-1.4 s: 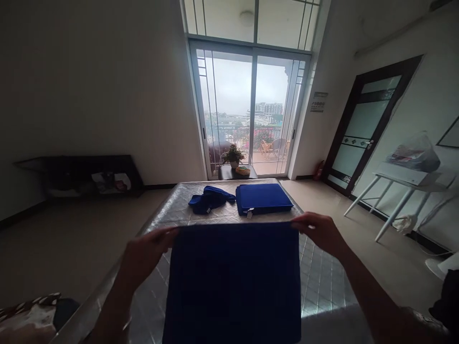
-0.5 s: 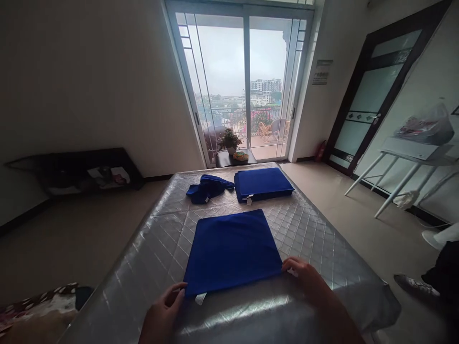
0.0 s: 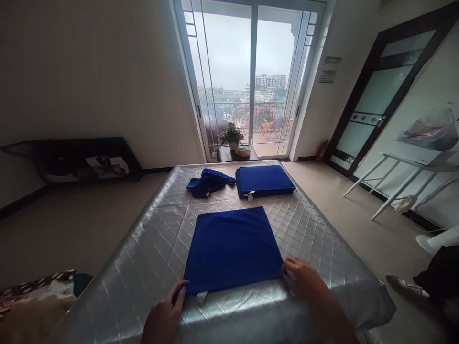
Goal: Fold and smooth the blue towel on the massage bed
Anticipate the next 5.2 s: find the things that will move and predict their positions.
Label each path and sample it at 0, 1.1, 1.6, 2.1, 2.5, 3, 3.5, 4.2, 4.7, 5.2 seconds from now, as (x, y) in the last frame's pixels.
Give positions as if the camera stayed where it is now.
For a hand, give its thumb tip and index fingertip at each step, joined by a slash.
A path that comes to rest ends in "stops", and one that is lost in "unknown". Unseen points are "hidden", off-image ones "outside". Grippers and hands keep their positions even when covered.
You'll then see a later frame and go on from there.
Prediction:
left hand: (181, 286)/(188, 283) (232, 265)/(231, 247) (196, 280)/(196, 257) (209, 262)/(201, 247) (261, 240)/(259, 225) (205, 250)/(198, 237) (207, 252)/(199, 240) (259, 226)/(254, 215) (223, 224)/(218, 214) (208, 224)/(202, 216)
right hand: (284, 270)/(279, 274) (258, 259)/(262, 243) (259, 257)/(263, 243) (255, 235)/(259, 223) (258, 236)/(259, 224) (257, 235)/(260, 223) (252, 218)/(255, 209) stops

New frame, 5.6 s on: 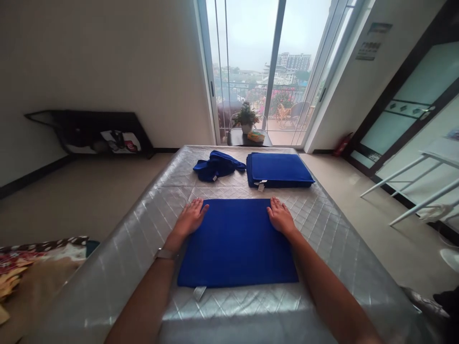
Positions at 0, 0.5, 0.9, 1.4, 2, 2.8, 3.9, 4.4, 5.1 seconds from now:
blue square towel with white tag: (237, 239) (237, 239) (237, 239) (237, 239) (238, 241) (238, 243) (238, 245) (238, 257) hidden
left hand: (206, 207)/(204, 201) (194, 204)/(199, 199) (209, 204)/(212, 197) (213, 207)/(213, 200) (207, 201)/(208, 199) (201, 199)/(197, 193) (200, 201)/(199, 196) (188, 192)/(187, 191) (105, 240)/(108, 222)
right hand: (269, 208)/(271, 198) (272, 207)/(275, 198) (275, 206)/(276, 196) (269, 207)/(269, 198) (276, 199)/(276, 194) (282, 196)/(284, 195) (279, 200)/(279, 198) (295, 195)/(287, 189) (432, 252)/(402, 224)

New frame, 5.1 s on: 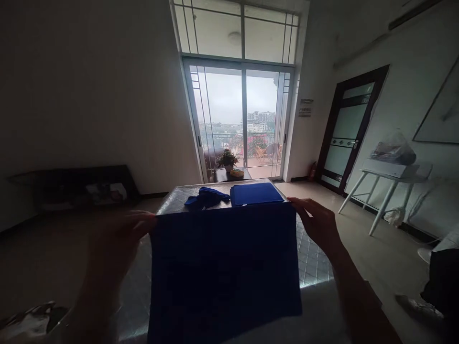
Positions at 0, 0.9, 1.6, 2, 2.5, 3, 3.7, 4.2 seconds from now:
blue square towel with white tag: (225, 274) (234, 282) (235, 266) (234, 257) (231, 256) stops
right hand: (294, 206)/(285, 199) (302, 218)/(296, 211) (264, 218)/(258, 217) (260, 217)/(256, 215) (254, 221)/(253, 216) stops

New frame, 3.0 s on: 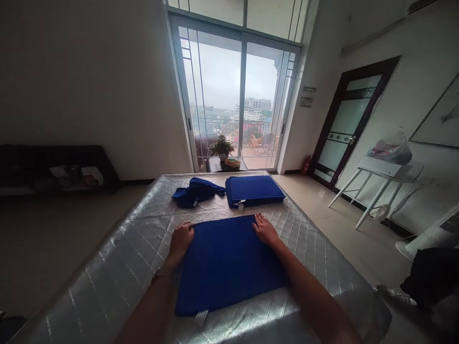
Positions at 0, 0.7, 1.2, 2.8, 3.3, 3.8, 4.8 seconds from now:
left hand: (192, 227)/(198, 225) (257, 228)/(255, 222) (220, 228)/(212, 221) (238, 231)/(233, 222) unknown
right hand: (253, 224)/(256, 215) (255, 225)/(255, 215) (254, 224)/(256, 215) (254, 224)/(255, 215) (255, 224)/(255, 215) (257, 237)/(259, 226) (258, 237)/(259, 225)

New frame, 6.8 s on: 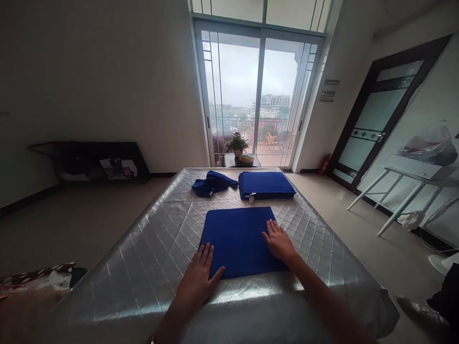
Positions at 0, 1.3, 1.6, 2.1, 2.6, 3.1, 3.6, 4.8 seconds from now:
left hand: (223, 268)/(212, 248) (221, 246)/(211, 232) (220, 247)/(210, 233) (270, 225)/(264, 215) (230, 224)/(220, 215) (226, 223)/(214, 216) (223, 222)/(210, 215) (220, 218)/(212, 211)
right hand: (264, 234)/(268, 223) (265, 233)/(268, 223) (264, 222)/(268, 213) (265, 223)/(266, 214) (264, 222)/(267, 214) (262, 214)/(265, 208) stops

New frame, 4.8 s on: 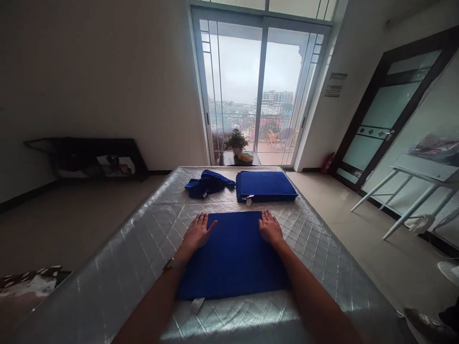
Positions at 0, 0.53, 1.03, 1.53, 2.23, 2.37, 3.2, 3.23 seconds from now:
left hand: (214, 222)/(206, 214) (215, 221)/(207, 214) (216, 221)/(207, 214) (232, 227)/(224, 216) (220, 238)/(213, 226) (212, 241)/(205, 228) (268, 273)/(265, 248) (273, 273)/(270, 248)
right hand: (260, 221)/(263, 211) (260, 220)/(263, 211) (261, 229)/(263, 219) (261, 229)/(263, 219) (261, 230)/(263, 219) (261, 230)/(263, 219) (269, 262)/(270, 245) (269, 263)/(269, 245)

